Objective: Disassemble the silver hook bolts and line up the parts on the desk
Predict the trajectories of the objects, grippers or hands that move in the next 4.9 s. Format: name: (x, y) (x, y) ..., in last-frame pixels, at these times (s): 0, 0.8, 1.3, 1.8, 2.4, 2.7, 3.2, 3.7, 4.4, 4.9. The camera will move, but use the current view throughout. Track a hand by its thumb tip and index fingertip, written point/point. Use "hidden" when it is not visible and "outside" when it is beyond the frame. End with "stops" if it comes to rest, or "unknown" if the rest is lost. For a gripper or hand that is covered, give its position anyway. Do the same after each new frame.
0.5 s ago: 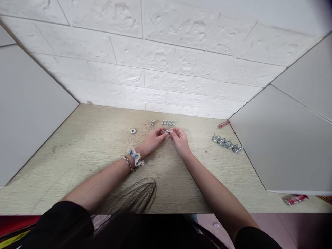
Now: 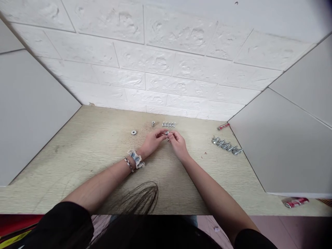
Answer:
right hand: (168, 133)/(166, 135) (168, 135)/(167, 138) (168, 136)/(166, 136) (169, 138)/(169, 132) (170, 133)/(167, 138) (170, 135)/(170, 134) (172, 131)/(166, 137) (176, 131)/(171, 136) (171, 132)/(167, 137) (170, 133)/(167, 138)

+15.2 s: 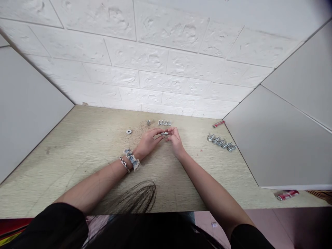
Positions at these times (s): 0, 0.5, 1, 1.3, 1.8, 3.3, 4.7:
right hand: (168, 136)/(168, 133) (167, 130)/(164, 139) (167, 137)/(166, 133) (167, 130)/(165, 138) (165, 135)/(165, 134) (167, 131)/(162, 135) (169, 134)/(167, 133)

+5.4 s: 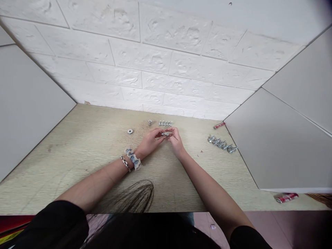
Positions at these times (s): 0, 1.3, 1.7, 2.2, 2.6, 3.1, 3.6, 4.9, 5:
small silver nut: hidden hidden hidden hidden (167, 132) (165, 134) (166, 136) (150, 120) (150, 121)
left hand: (166, 137)/(166, 133) (165, 137)/(166, 133) (165, 137)/(165, 133) (164, 135)/(165, 132) (164, 134)/(165, 131) (162, 133)/(164, 139) (164, 135)/(165, 137) (166, 139)/(166, 142) (166, 139)/(166, 142)
right hand: (168, 137)/(168, 132) (168, 133)/(169, 135) (170, 128)/(169, 139) (166, 132)/(165, 134) (166, 133)/(165, 131) (164, 136)/(162, 133) (167, 131)/(167, 141) (152, 120)/(152, 120) (153, 121)/(152, 122)

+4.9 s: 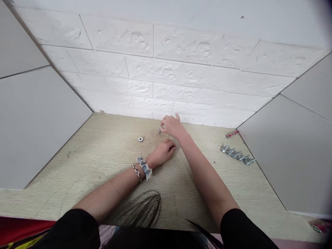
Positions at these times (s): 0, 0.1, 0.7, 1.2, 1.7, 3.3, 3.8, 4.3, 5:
silver hook bolt: hidden hidden hidden hidden (164, 138) hidden hidden hidden (183, 133)
flat silver washer: hidden hidden hidden hidden (166, 137) (140, 137) stops
left hand: (176, 147)/(176, 150) (176, 147)/(176, 150) (175, 148)/(177, 148) (175, 145)/(175, 147) (172, 141)/(172, 137) unknown
right hand: (162, 128)/(162, 128) (163, 129)/(162, 129) (161, 129)/(160, 129) (163, 127)/(161, 120) (170, 140)/(173, 143) (143, 140)/(143, 141) unknown

